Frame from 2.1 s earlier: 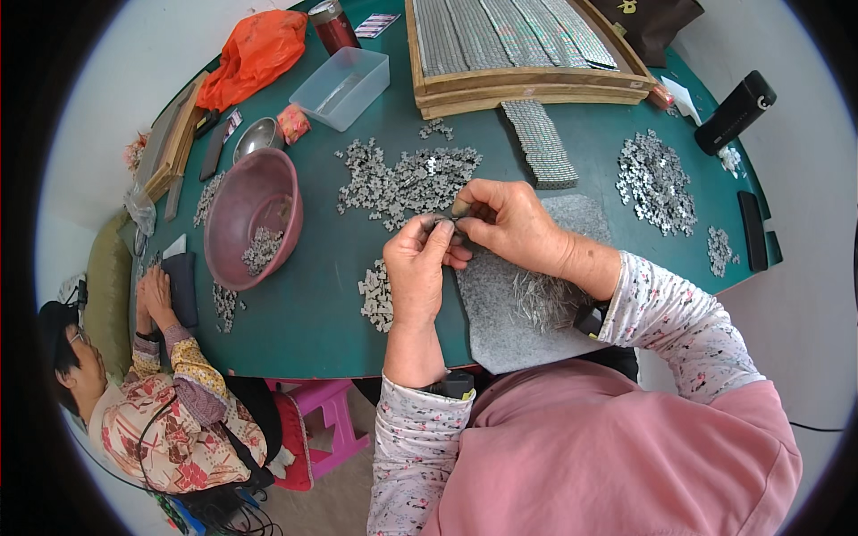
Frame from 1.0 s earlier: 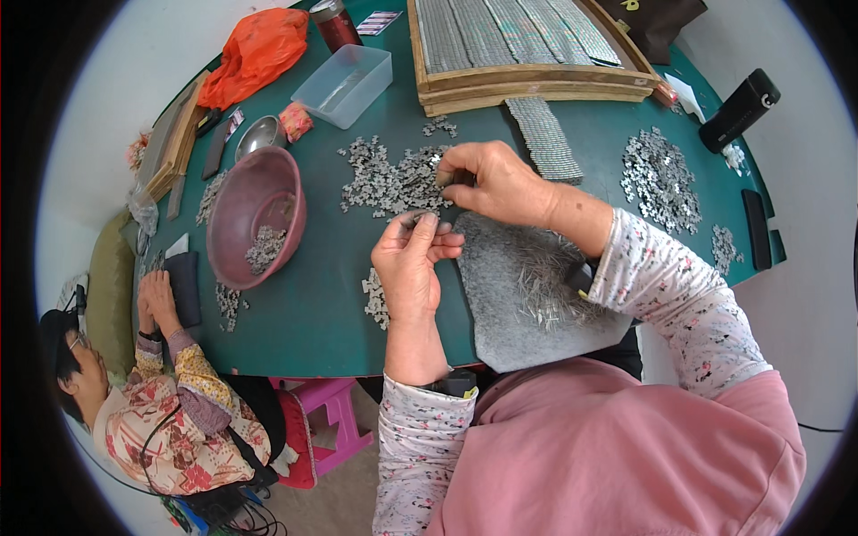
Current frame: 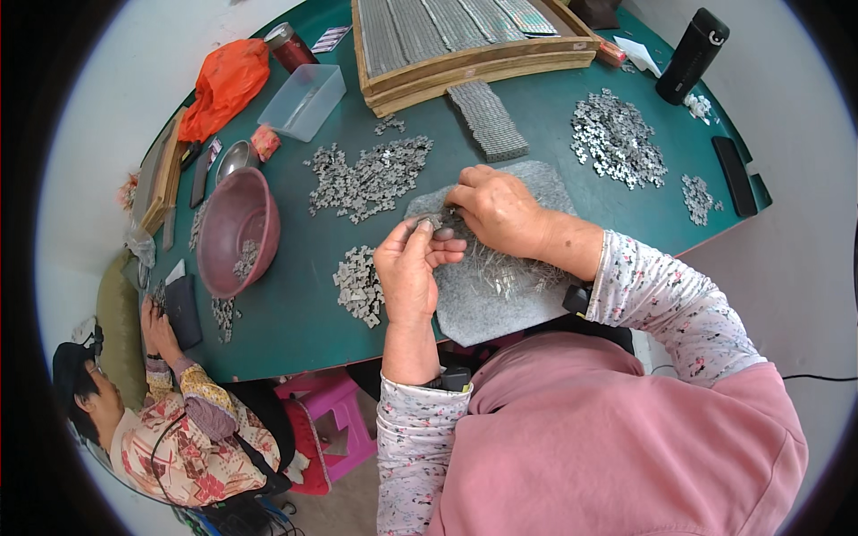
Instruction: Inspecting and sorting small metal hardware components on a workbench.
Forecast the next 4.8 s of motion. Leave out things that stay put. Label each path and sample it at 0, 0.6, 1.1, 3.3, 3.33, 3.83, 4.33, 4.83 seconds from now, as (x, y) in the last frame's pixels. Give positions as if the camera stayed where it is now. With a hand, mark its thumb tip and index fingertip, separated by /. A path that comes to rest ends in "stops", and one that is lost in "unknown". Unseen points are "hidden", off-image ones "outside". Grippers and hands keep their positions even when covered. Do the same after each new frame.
metal watch band segment: (426, 222) (428, 226) (433, 223) (424, 223) (424, 222) (432, 228) (441, 226) (444, 228)
left hand: (426, 220)/(436, 220) (433, 221)/(444, 222) (428, 223)/(442, 219) (425, 222)/(431, 218) (426, 222)/(432, 217) (434, 225)/(443, 222) (444, 229)/(448, 219) (448, 231)/(453, 222)
right hand: (462, 208)/(453, 196) (457, 224)/(457, 213) (460, 218)/(453, 207) (480, 222)/(478, 217) (480, 223)/(478, 216) (475, 212)/(475, 201) (461, 206)/(460, 198) (459, 213)/(459, 205)

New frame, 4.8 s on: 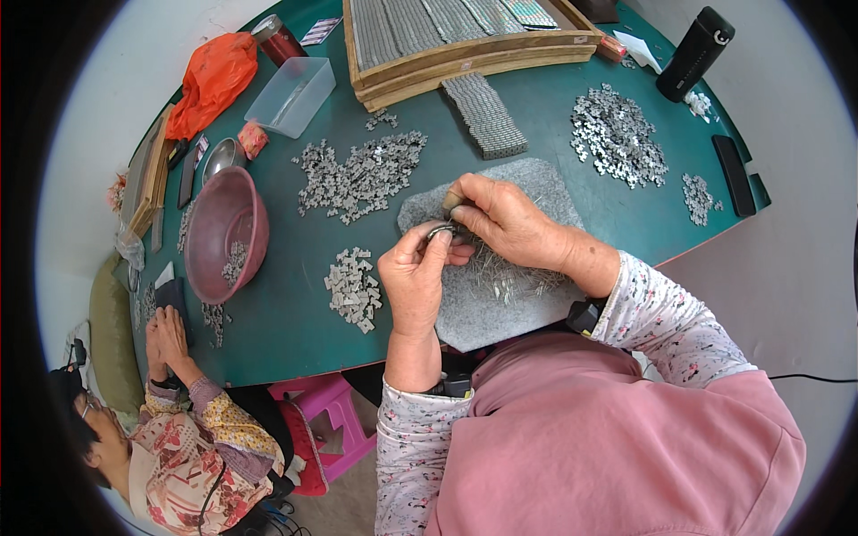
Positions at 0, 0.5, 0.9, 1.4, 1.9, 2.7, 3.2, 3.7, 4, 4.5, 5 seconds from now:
metal watch band segment: (441, 229) (442, 229) (439, 227) (430, 231) (413, 220) (440, 230) (444, 233) (429, 220) (429, 223) (409, 217) (417, 218)
left hand: (445, 232)/(450, 222) (449, 231)/(454, 226) (448, 227)/(453, 220) (439, 229)/(446, 223) (414, 224)/(421, 218) (445, 233)/(452, 228) (448, 233)/(456, 233) (433, 217)/(443, 211) (432, 218)/(443, 213) (406, 220)/(415, 213) (414, 223)/(427, 212)
right hand: (457, 214)/(456, 205) (461, 223)/(458, 211) (461, 225)/(456, 213) (457, 239)/(445, 218) (473, 233)/(476, 220) (457, 219)/(460, 210) (458, 225)/(460, 213) (451, 236)/(437, 208) (448, 241)/(431, 211) (476, 216)/(475, 210) (476, 224)/(475, 211)

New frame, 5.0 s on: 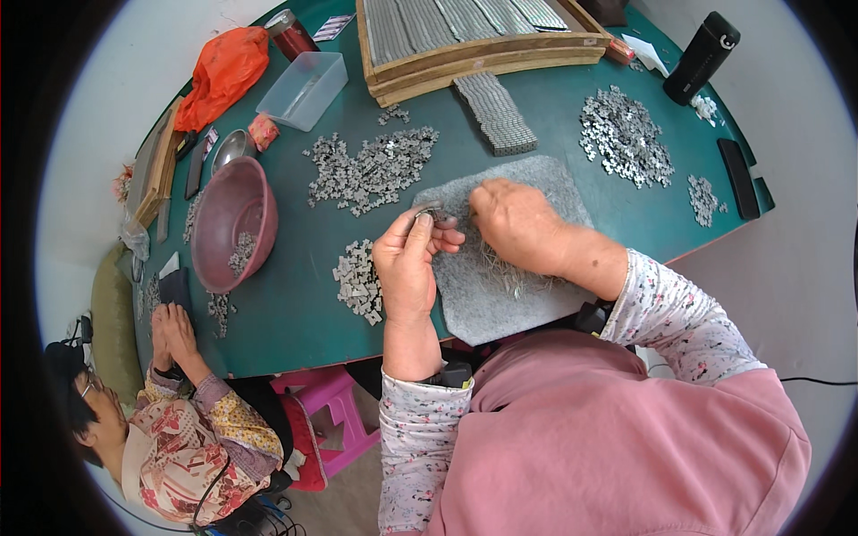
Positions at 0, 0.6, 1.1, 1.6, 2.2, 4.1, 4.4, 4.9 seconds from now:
metal watch band segment: (428, 212) (455, 221) (455, 230) (460, 229) (442, 223) (403, 206) (401, 209) (410, 213)
left hand: (424, 216)/(438, 206) (456, 223)/(468, 225) (461, 226)/(469, 223) (465, 226)/(472, 227) (446, 221)/(460, 211) (394, 202)/(407, 203) (407, 204)/(410, 203) (419, 209)/(419, 203)
right hand: (485, 219)/(485, 207) (468, 212)/(456, 200) (471, 230)/(458, 211) (475, 224)/(464, 213) (463, 241)/(446, 208) (456, 199)/(444, 196) (456, 200)/(447, 191) (451, 205)/(441, 191)

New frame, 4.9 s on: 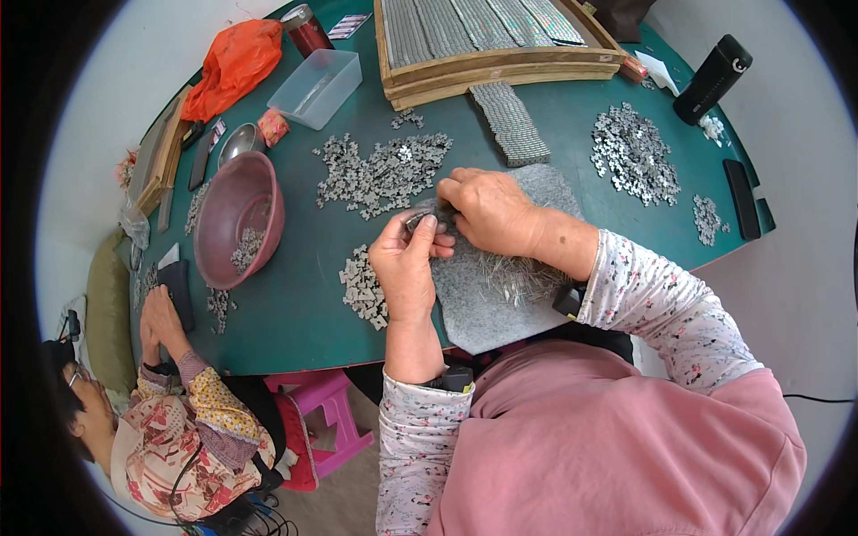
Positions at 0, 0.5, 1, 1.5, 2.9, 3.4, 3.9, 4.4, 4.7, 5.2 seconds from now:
metal watch band segment: (421, 220) (430, 219) (423, 221) (426, 225) (456, 240) (439, 228) (450, 224) (463, 211) (459, 210) (454, 213)
left hand: (431, 216)/(431, 210) (441, 217)/(445, 214) (437, 218)/(441, 215) (437, 220)/(439, 215) (469, 236)/(466, 234) (450, 226)/(455, 218) (459, 223)/(464, 226) (444, 195)/(462, 207) (468, 201)/(468, 204) (463, 204)/(467, 210)
right hand: (461, 214)/(452, 199) (461, 220)/(450, 204) (496, 214)/(480, 203) (486, 236)/(482, 225) (482, 243)/(475, 220) (467, 247)/(462, 220) (479, 239)/(476, 217) (558, 217)/(555, 193) (555, 236)/(553, 216) (606, 173)/(609, 167)

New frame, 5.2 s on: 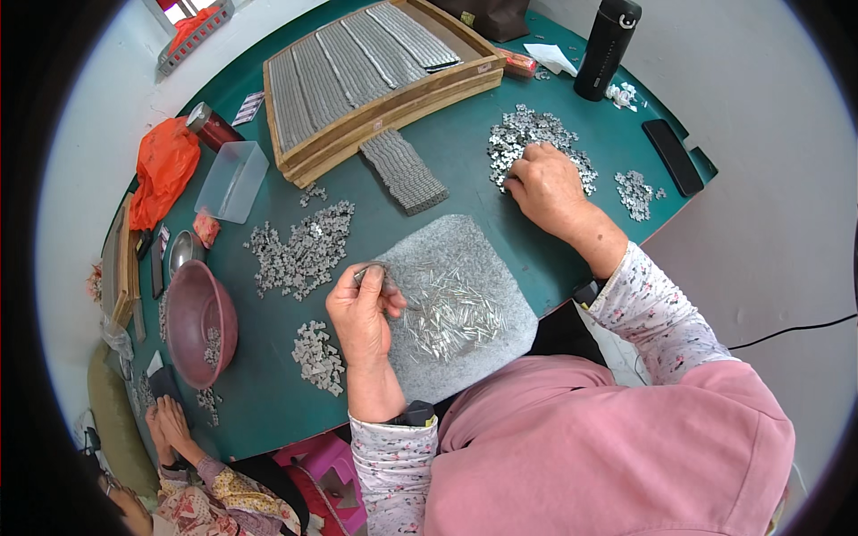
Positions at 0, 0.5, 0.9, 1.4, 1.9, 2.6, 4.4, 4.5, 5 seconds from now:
small metal band link: hidden hidden (464, 227) (456, 229) (457, 228) (393, 257) hidden hidden hidden
left hand: (375, 265)/(382, 268) (383, 266)/(384, 265) (386, 266)/(388, 264) (389, 267)/(390, 264) (388, 267)/(390, 262) (388, 265)/(390, 259) (381, 266)/(386, 256) (386, 265)/(390, 257) (394, 265)/(396, 259)
right hand: (515, 184)/(517, 177) (498, 207)/(495, 199) (481, 209)/(472, 200) (462, 233)/(460, 221) (475, 222)/(466, 214) (408, 263)/(403, 247) (398, 242)/(387, 231) (399, 244)/(385, 230) (404, 257)/(387, 241)

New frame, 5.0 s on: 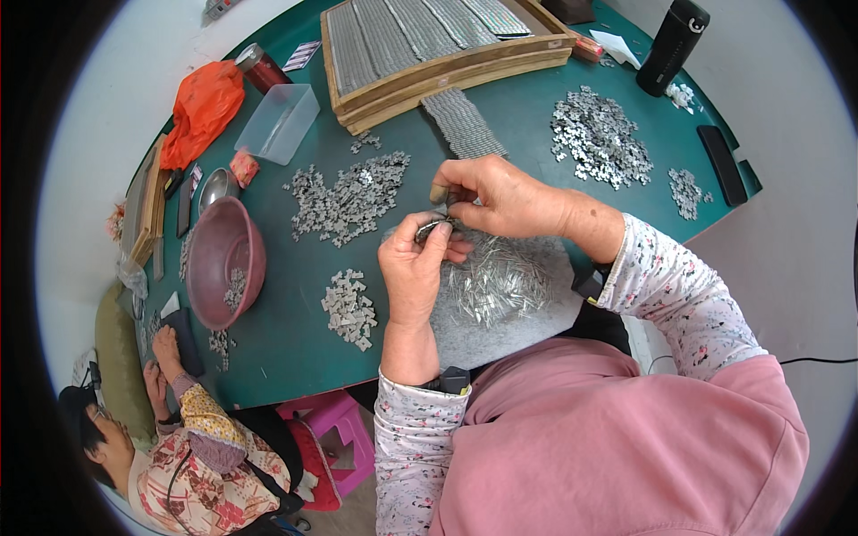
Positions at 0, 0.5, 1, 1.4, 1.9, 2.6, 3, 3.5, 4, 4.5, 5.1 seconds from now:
metal watch band segment: (432, 226) (436, 238) (425, 231) (427, 229) (411, 227) (416, 224) (430, 227) (428, 228) (412, 226) (417, 224) (410, 220)
left hand: (446, 222)/(449, 216) (450, 233)/(452, 232) (431, 228)/(438, 220) (432, 224)/(439, 217) (421, 219)/(425, 218) (430, 220)/(433, 218) (446, 225)/(451, 220) (440, 224)/(446, 220) (424, 221)/(426, 217) (427, 220)/(431, 215) (427, 211)/(432, 204)
right hand: (459, 214)/(443, 196) (456, 227)/(452, 209) (446, 242)/(438, 216) (454, 239)/(447, 218) (560, 153)/(559, 147) (517, 202)/(526, 191) (472, 223)/(461, 208) (478, 209)/(470, 200) (488, 223)/(485, 214) (481, 214)/(483, 208) (444, 197)/(434, 194)

